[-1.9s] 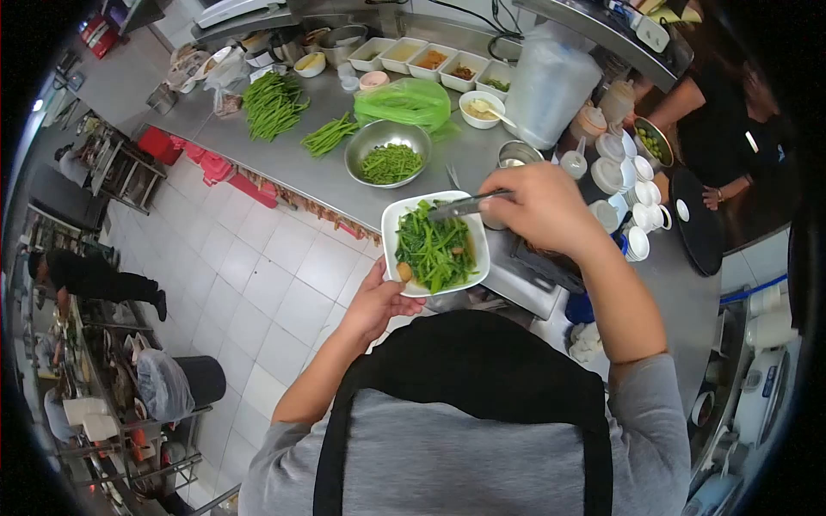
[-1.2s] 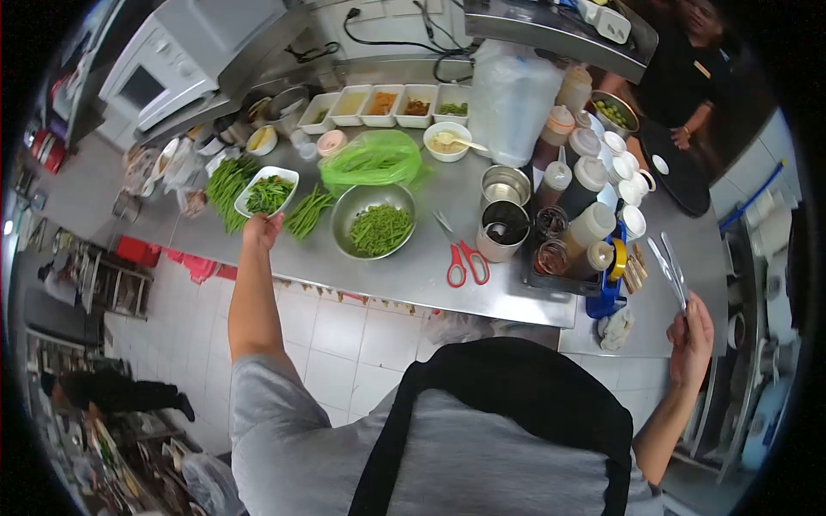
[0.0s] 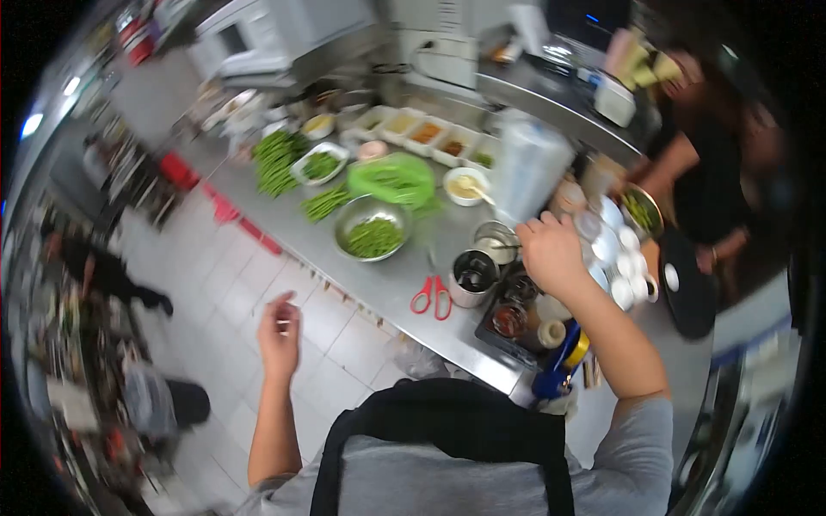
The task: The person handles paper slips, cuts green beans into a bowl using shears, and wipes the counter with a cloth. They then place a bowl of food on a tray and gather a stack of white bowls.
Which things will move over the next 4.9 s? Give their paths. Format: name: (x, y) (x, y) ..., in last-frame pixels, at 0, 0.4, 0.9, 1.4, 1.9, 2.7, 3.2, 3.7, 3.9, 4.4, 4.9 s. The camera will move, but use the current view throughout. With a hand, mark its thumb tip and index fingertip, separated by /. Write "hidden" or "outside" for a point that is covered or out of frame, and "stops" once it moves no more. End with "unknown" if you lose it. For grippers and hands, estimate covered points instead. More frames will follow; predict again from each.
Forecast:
metal tongs: (510, 245) (492, 202) (505, 248) stops
left hand: (295, 315)/(290, 295) (344, 407)/(340, 391) (324, 412)/(318, 400) (347, 398)/(339, 385) (341, 413)/(336, 403) (352, 410)/(347, 399) (351, 411)/(348, 401) (353, 410)/(351, 399) (355, 412)/(355, 401) (350, 439)/(341, 430) (344, 415)/(341, 407)
right hand: (527, 248)/(527, 240) (517, 237)/(517, 234) (634, 343)/(644, 330) (705, 379)/(702, 363) (690, 351)/(685, 336) (679, 341)/(671, 327) unknown

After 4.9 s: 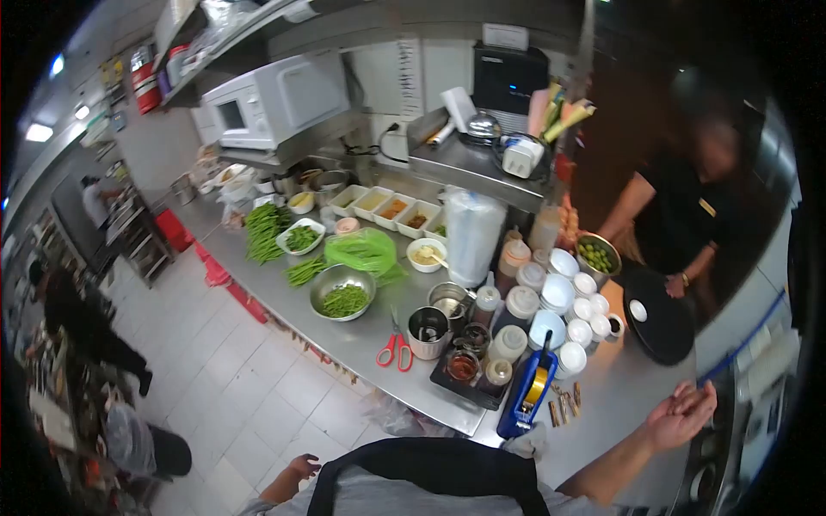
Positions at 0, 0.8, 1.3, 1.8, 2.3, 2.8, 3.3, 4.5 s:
left hand: (320, 464)/(317, 458) (309, 451)/(305, 437) (314, 446)/(304, 432) (322, 452)/(316, 438) (326, 443)/(320, 436) (289, 387)/(292, 396) (246, 411)/(246, 412) (356, 371)/(360, 343)
right hand: (706, 403)/(708, 381) (691, 494)/(699, 471) (699, 478)/(706, 451) (694, 466)/(729, 431) (702, 424)/(715, 397) (429, 51)/(444, 41) (513, 24)/(528, 16) (425, 379)/(415, 358)

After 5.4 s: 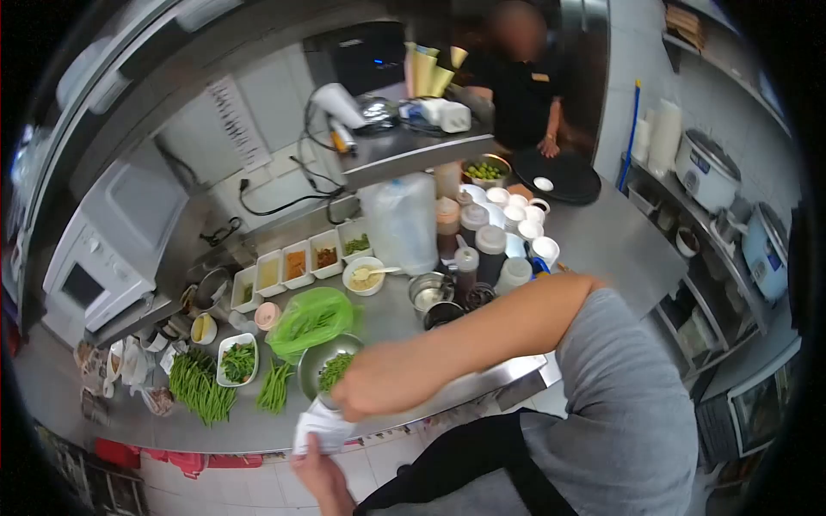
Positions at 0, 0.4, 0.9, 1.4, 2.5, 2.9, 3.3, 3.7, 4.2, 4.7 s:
white printed paper slip: (328, 415) (121, 185) (99, 106) (63, 135) hidden hidden hidden hidden hidden hidden
white printed paper slip: (314, 435) outside outside outside outside outside outside outside hidden hidden
left hand: (307, 437)/(306, 429) outside outside outside outside outside outside outside unknown
right hand: (376, 408)/(367, 404) (139, 175)/(126, 180) (105, 100)/(102, 91) (77, 122)/(74, 114) outside outside outside outside unknown

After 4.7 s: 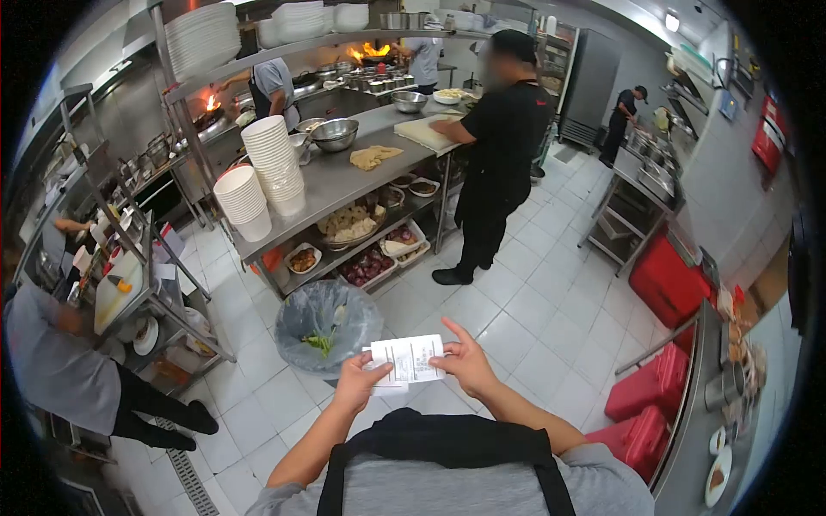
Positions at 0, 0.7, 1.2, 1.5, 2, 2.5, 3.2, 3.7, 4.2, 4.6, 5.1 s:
white printed paper slip: (410, 359) (429, 65) (460, 47) (442, 50) hidden hidden hidden hidden hidden hidden hidden
white printed paper slip: (385, 374) (324, 193) (344, 173) (350, 159) (374, 278) (313, 381) (64, 279) hidden (39, 261) (61, 207) hidden
left hand: (391, 367)/(390, 354) (324, 189)/(321, 188) (338, 169)/(335, 170) (359, 162)/(338, 158) (391, 271)/(360, 279) (312, 408)/(309, 409) (75, 393)/(52, 388) (135, 456)/(126, 439) outside outside (136, 500)/(140, 504)
right hand: (436, 358)/(433, 336) (437, 76)/(438, 74) (459, 53)/(459, 53) (450, 48)/(442, 52) (377, 272)/(363, 281) (302, 356)/(299, 359) (80, 274)/(68, 275) unknown

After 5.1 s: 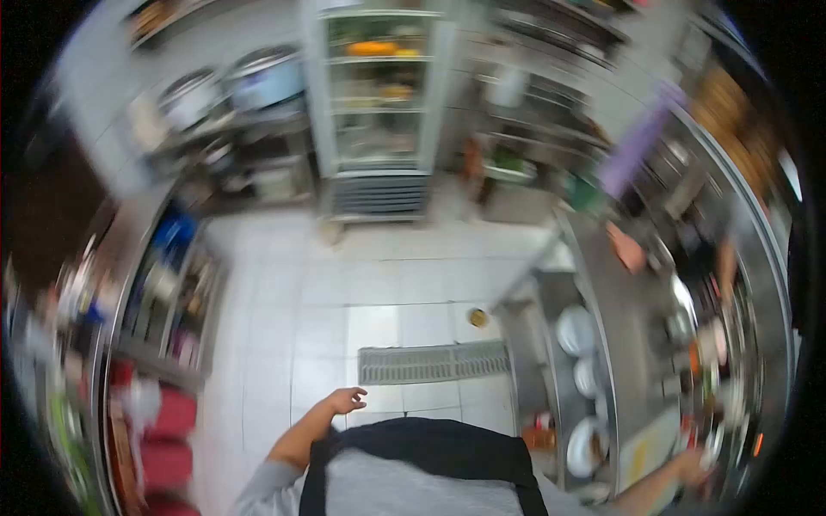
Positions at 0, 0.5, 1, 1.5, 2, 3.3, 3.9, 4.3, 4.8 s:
small bunch of green beans: hidden (84, 468) (84, 468) (84, 468) (84, 468) (82, 460) (57, 433) (60, 436) hidden
left hand: (365, 405)/(362, 393) (221, 457)/(217, 457) (214, 452)/(215, 457) (145, 488)/(140, 502) (77, 475)/(81, 481) (86, 470)/(83, 471) (58, 430)/(59, 428) (59, 431)/(60, 429) unknown
right hand: (709, 448)/(711, 461) (345, 336)/(346, 326) (254, 317)/(257, 316) (125, 343)/(125, 343) (91, 396)/(88, 397) (63, 416)/(62, 415) unknown

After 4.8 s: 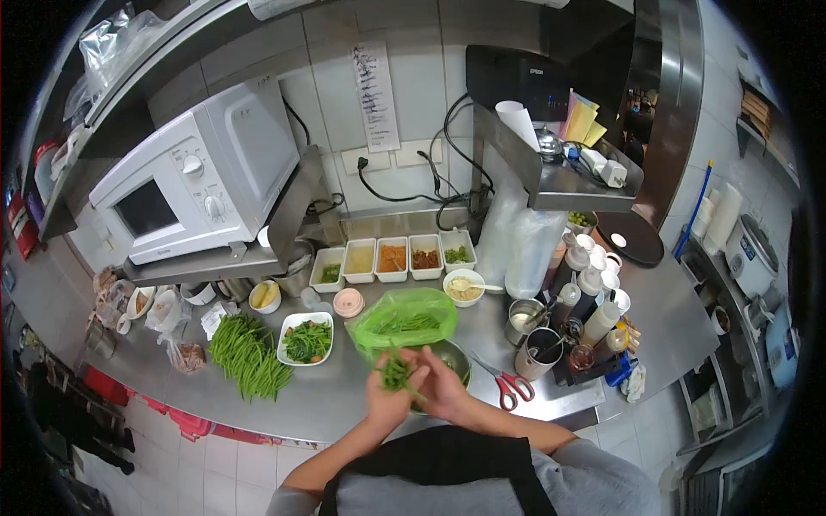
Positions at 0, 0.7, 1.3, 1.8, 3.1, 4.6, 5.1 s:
small bunch of green beans: (396, 374) (418, 357) (422, 350) (431, 355) (422, 354) (403, 385) (383, 378)
left hand: (427, 376)/(418, 365) (443, 363)/(423, 346) (442, 357)/(422, 341) (447, 359)/(429, 338) (442, 354)/(431, 350) (415, 385)/(418, 384) (406, 381)/(404, 380)
right hand: (425, 349)/(405, 347) (437, 355)/(420, 349) (434, 353)/(421, 350) (435, 355)/(422, 350) (449, 351)/(415, 352) (424, 372)/(425, 363) (463, 331)/(463, 327)

